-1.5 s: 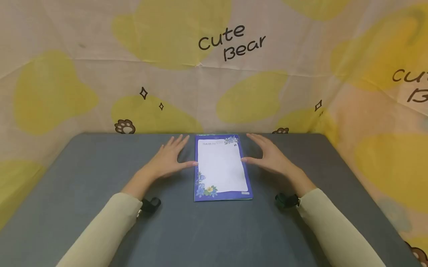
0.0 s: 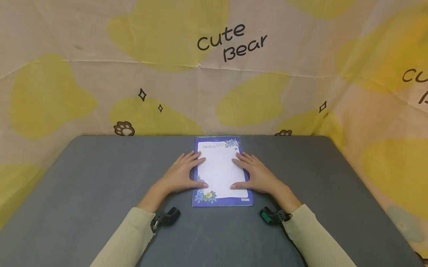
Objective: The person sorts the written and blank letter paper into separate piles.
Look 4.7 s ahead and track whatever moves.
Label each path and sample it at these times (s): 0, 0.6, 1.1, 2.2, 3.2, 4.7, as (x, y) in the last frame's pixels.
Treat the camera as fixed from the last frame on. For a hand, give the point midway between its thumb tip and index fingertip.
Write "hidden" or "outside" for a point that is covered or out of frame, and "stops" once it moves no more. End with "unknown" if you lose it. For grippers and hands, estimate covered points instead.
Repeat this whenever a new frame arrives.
blue-bordered written letter paper: (221, 170) (221, 167) (224, 166) (229, 156) (266, 153) (275, 164)
left hand: (204, 172) (203, 168) (205, 166) (207, 156) (241, 150) (251, 161)
right hand: (230, 174) (235, 160) (239, 155) (245, 151) (281, 145) (287, 161)

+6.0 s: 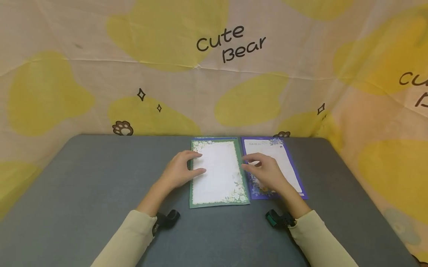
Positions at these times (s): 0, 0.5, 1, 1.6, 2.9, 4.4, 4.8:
green-bordered blank letter paper: (218, 171) (218, 171) (218, 171) (216, 168) (221, 162) (160, 165) (157, 168)
left hand: (201, 163) (202, 169) (202, 170) (202, 166) (198, 156) (136, 159) (133, 162)
right hand: (241, 163) (231, 171) (231, 173) (239, 155) (236, 156) (181, 161) (176, 164)

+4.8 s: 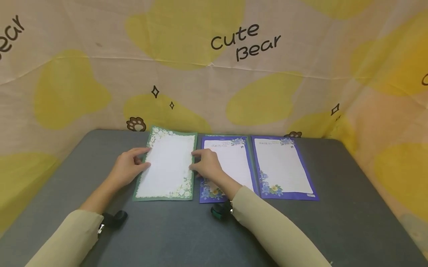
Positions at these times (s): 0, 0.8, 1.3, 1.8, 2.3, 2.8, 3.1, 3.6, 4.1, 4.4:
left hand: (146, 157) (147, 161) (160, 152) (197, 158) (211, 164) (210, 168) (210, 170) (210, 168) (213, 166) (215, 168)
right hand: (187, 160) (190, 157) (222, 162) (240, 168) (240, 168) (240, 172) (240, 173) (240, 169) (249, 154) (249, 155)

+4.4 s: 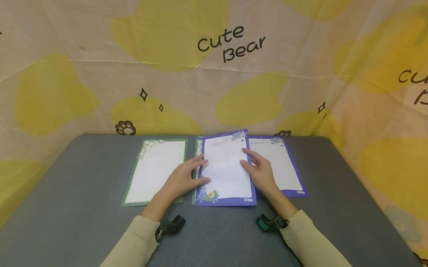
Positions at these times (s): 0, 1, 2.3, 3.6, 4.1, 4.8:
blue-bordered written letter paper: (226, 168) (246, 160) (269, 164) (270, 165) (274, 165) (274, 165)
green-bordered blank letter paper: (199, 148) (199, 148) (199, 148) (199, 148) (220, 171) (219, 170)
left hand: (206, 169) (222, 156) (248, 161) (203, 164) (205, 170) (205, 169)
right hand: (239, 155) (262, 149) (285, 156) (284, 157) (238, 166) (235, 169)

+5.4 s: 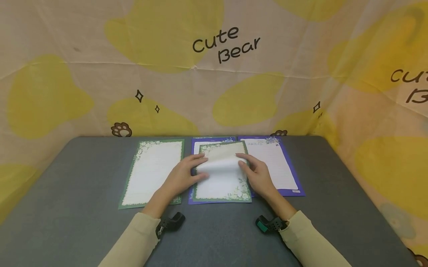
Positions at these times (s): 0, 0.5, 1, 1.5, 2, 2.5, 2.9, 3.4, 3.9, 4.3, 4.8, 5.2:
green-bordered blank letter paper: (223, 169) (225, 165) (224, 161) (207, 153) (178, 152) (155, 162) (156, 171) stops
blue-bordered written letter paper: (206, 141) (206, 141) (206, 141) (206, 141) (206, 141) (206, 141) (206, 141) (206, 141) (206, 141) (206, 141) (216, 169) (216, 169)
left hand: (206, 167) (199, 157) (201, 158) (184, 148) (154, 147) (136, 154) (136, 165) (137, 161) (177, 156) (197, 161) (202, 168) (202, 170)
right hand: (235, 158) (238, 156) (240, 153) (226, 147) (197, 146) (174, 158) (174, 165) (180, 161) (214, 162) (225, 167) (224, 172) (225, 172)

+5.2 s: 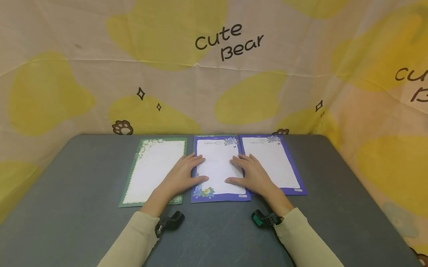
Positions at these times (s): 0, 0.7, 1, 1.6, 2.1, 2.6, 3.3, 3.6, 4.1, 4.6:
blue-bordered written letter paper: (219, 168) (219, 168) (218, 168) (217, 168) (215, 169) (223, 160) (244, 148) (260, 144) (272, 150) (272, 159)
left hand: (204, 169) (203, 170) (203, 170) (202, 168) (203, 168) (200, 154) (221, 147) (236, 143) (246, 149) (246, 158)
right hand: (227, 171) (229, 169) (230, 169) (236, 157) (229, 160) (240, 151) (264, 143) (280, 138) (294, 140) (288, 149)

